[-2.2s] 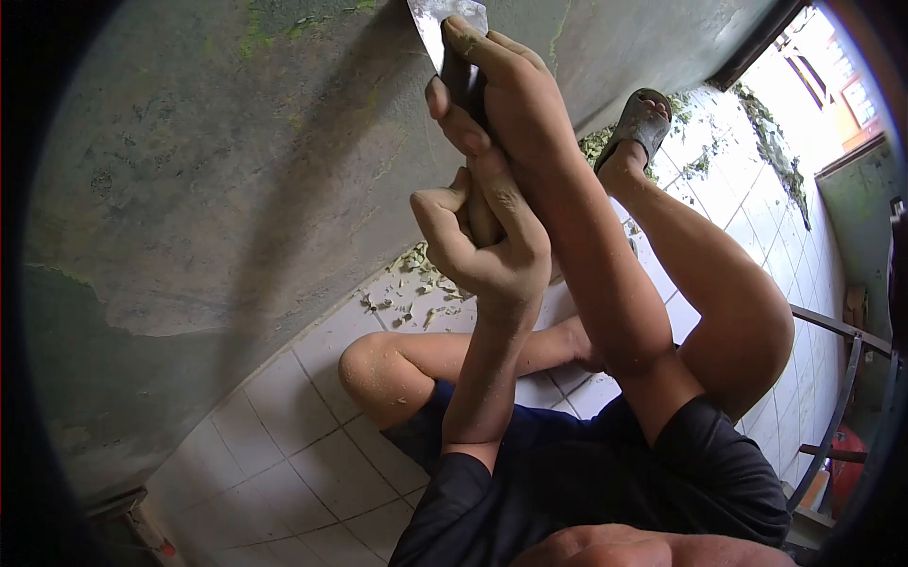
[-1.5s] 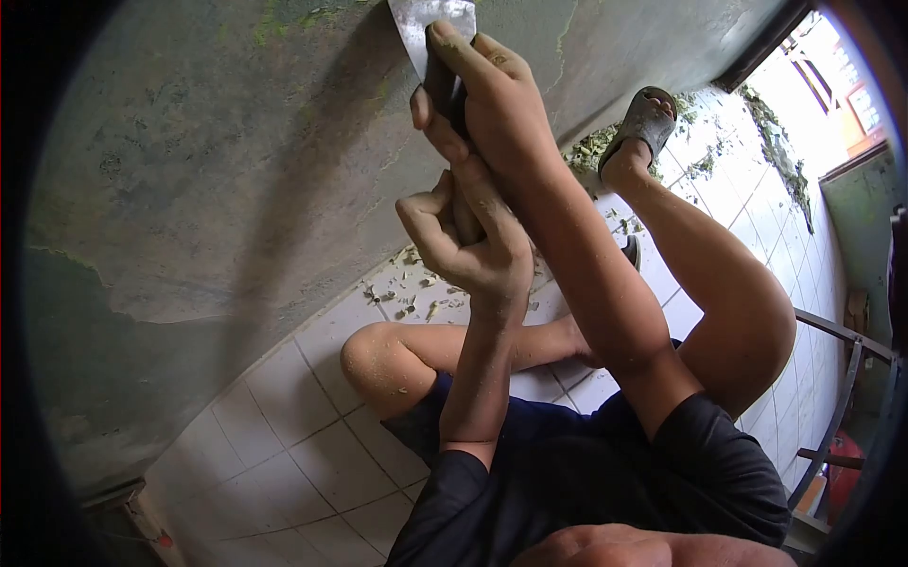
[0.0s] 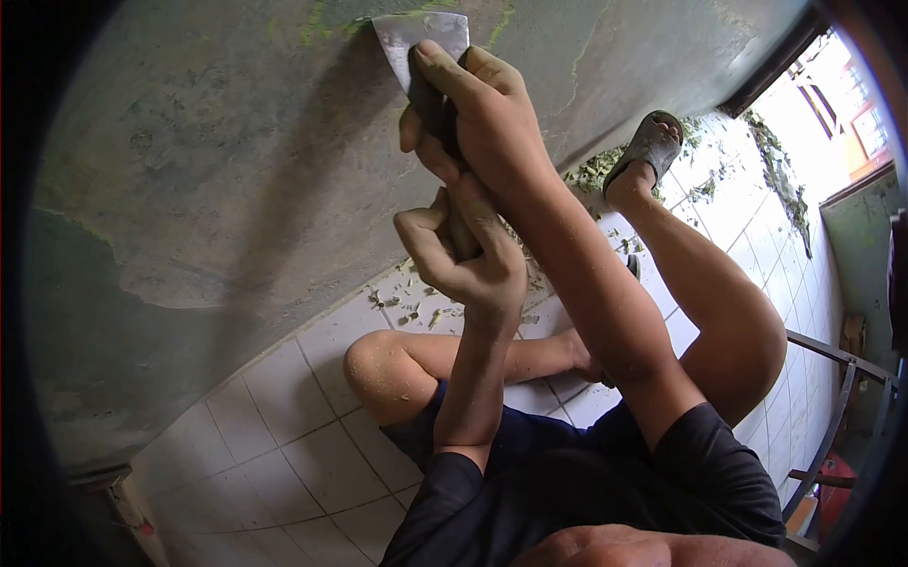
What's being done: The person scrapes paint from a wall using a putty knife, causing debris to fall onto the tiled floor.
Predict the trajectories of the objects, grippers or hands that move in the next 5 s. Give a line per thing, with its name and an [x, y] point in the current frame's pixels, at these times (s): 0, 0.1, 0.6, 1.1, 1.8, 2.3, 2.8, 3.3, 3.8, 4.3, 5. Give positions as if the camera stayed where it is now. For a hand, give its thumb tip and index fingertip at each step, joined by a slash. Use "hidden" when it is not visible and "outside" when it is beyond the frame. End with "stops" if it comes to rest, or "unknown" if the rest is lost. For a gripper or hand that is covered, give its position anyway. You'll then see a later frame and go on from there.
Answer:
metal putty knife with wooden handle: [436, 113] [425, 104] [413, 125] [417, 128] [425, 128] [383, 137] [349, 164] [321, 173] [336, 140] [354, 129] [397, 133]
left hand: [463, 181]/[453, 213] [450, 175]/[439, 211] [436, 204]/[425, 229] [439, 203]/[429, 236] [455, 201]/[441, 226] [403, 217]/[405, 242] [373, 230]/[379, 258] [338, 232]/[353, 264] [358, 227]/[363, 253] [387, 211]/[384, 239] [432, 204]/[426, 223]
right hand: [428, 37]/[424, 77] [424, 30]/[414, 68] [420, 53]/[410, 87] [412, 56]/[409, 94] [424, 57]/[410, 82] [368, 68]/[365, 103] [331, 84]/[336, 121] [307, 75]/[304, 132] [319, 71]/[316, 113] [339, 52]/[338, 96] [380, 41]/[385, 88]

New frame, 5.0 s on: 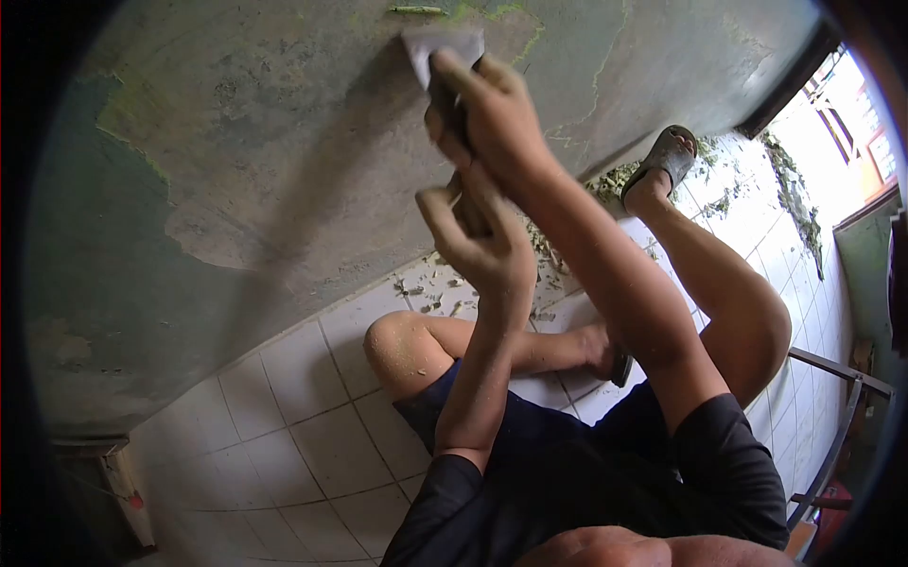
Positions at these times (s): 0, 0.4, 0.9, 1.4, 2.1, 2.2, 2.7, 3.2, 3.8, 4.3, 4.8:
metal putty knife with wooden handle: [451, 111] [475, 99] [437, 101] [415, 102] [406, 101] [419, 95] [424, 89] [525, 120] [537, 203] [551, 198] [509, 226]
left hand: [474, 169]/[466, 188] [501, 163]/[489, 180] [454, 165]/[450, 180] [420, 157]/[422, 184] [411, 152]/[401, 194] [421, 145]/[406, 187] [428, 141]/[411, 182] [539, 161]/[504, 186] [527, 212]/[538, 236] [521, 223]/[543, 239] [504, 213]/[492, 217]
right hand: [444, 40]/[444, 76] [459, 50]/[460, 82] [426, 47]/[422, 69] [413, 40]/[400, 74] [418, 34]/[397, 65] [430, 25]/[408, 55] [440, 24]/[415, 50] [544, 82]/[514, 100] [557, 192]/[542, 212] [539, 221]/[545, 225] [524, 250]/[527, 249]

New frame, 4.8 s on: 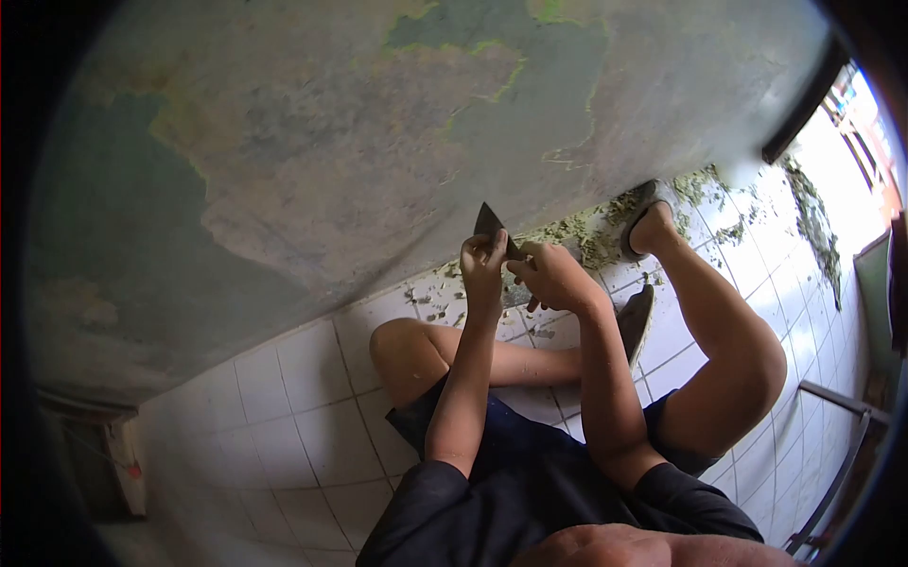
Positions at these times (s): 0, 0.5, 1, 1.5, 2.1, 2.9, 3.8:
metal putty knife with wooden handle: [502, 242] [463, 252] [448, 260] [440, 268] [460, 256] [418, 275] [488, 277]
left hand: [499, 231]/[491, 234] [433, 235]/[451, 234] [415, 240]/[436, 247] [420, 239]/[432, 240] [401, 232]/[428, 221] [361, 278]/[372, 289] [488, 425]/[511, 438]
right hand: [511, 265]/[517, 265] [478, 286]/[481, 263] [467, 278]/[476, 273] [457, 287]/[487, 301] [476, 282]/[500, 290] [443, 306]/[453, 288] [502, 290]/[519, 287]

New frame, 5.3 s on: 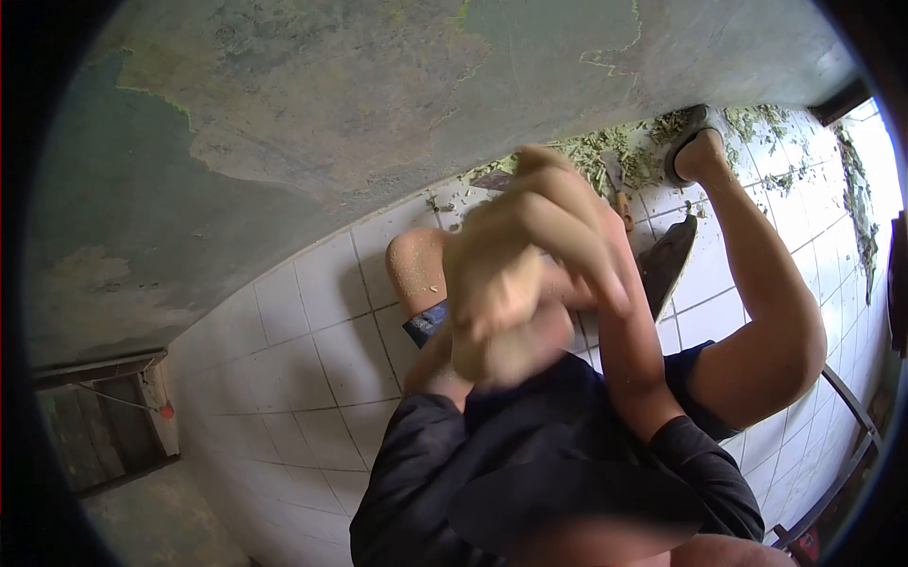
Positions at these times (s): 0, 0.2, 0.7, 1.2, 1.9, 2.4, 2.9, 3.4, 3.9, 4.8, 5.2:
metal putty knife with wooden handle: [502, 181] [516, 185] [482, 194] [491, 209] [352, 268] [351, 309] [345, 312] [311, 309] [276, 295] [348, 232] [346, 237]
left hand: [558, 336]/[590, 282] [446, 207]/[451, 196] [397, 211]/[386, 209] [390, 236]/[375, 224] [354, 282]/[330, 284] [342, 351]/[318, 352] [345, 354]/[320, 352] [349, 353]/[322, 348] [348, 355]/[325, 353] [284, 333]/[292, 335] [342, 218]/[350, 232]
right hand: [527, 201]/[550, 199] [527, 202]/[551, 200] [491, 208]/[509, 211] [505, 217]/[515, 218] [377, 292]/[362, 260] [384, 332]/[357, 306] [380, 335]/[348, 310] [340, 328]/[313, 306] [296, 315]/[285, 293] [348, 253]/[358, 232] [338, 264]/[353, 249]

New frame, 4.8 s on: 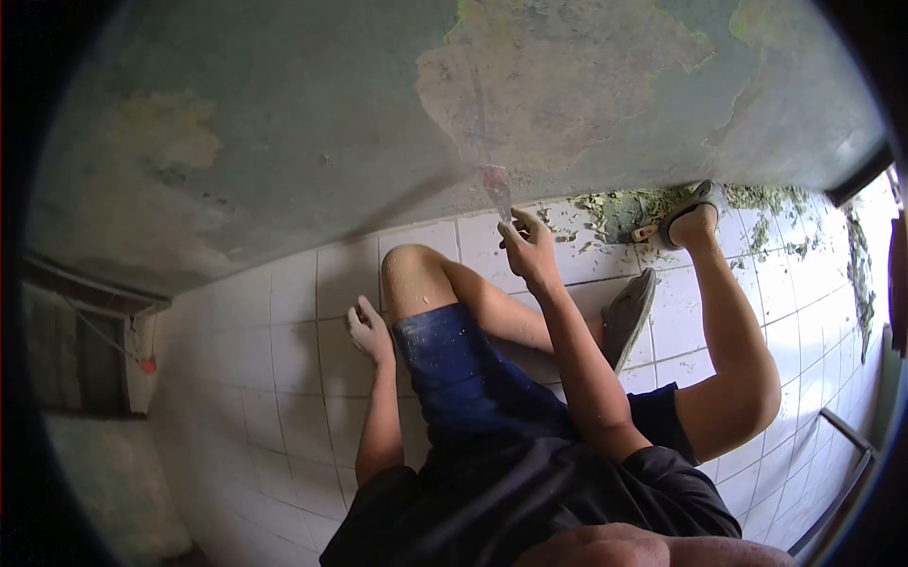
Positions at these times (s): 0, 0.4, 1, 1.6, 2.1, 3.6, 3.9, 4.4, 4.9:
metal putty knife with wooden handle: [504, 206] [490, 212] [500, 226] [512, 218] [497, 212] [466, 205] stops
left hand: [370, 297]/[371, 304] [486, 195]/[484, 213] [496, 203]/[501, 205] [503, 200]/[504, 209] [493, 202]/[494, 206] [475, 211]/[474, 223] [473, 205]/[471, 218] [467, 206]/[466, 219] [464, 211]/[465, 222]
right hand: [503, 222]/[508, 209] [489, 230]/[496, 224] [497, 245]/[507, 250] [514, 232]/[527, 230] [500, 224]/[507, 218] [460, 210]/[467, 223] [461, 211]/[467, 225] [458, 210]/[463, 221] [452, 209]/[459, 222]

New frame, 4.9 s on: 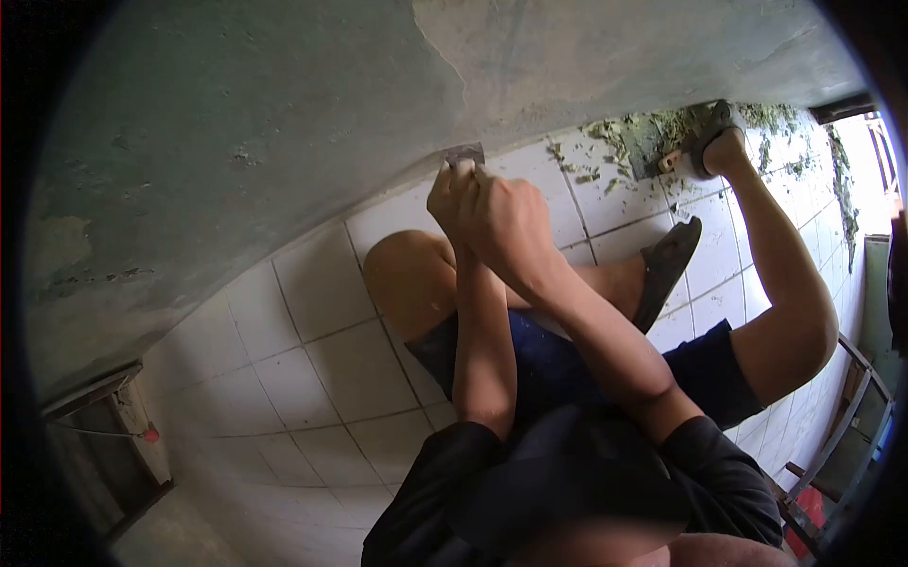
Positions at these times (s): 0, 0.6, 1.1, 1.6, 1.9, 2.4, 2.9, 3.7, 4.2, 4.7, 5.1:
metal putty knife with wooden handle: [467, 160] [496, 153] [498, 153] [474, 161] [471, 163] [491, 150] [493, 152] [465, 166] stops
left hand: [465, 168]/[469, 183] [494, 160]/[497, 171] [494, 153]/[495, 176] [465, 169]/[479, 181] [476, 168]/[480, 186] [496, 155]/[502, 173] [497, 151]/[500, 173] [472, 163]/[477, 182] [468, 161]/[475, 180] [461, 168]/[467, 186] [468, 165]/[475, 187]
right hand: [470, 182]/[479, 195] [505, 185]/[511, 200] [501, 173]/[513, 192] [469, 174]/[487, 189] [475, 175]/[491, 191] [502, 166]/[516, 186] [498, 161]/[520, 174] [475, 175]/[488, 187] stops

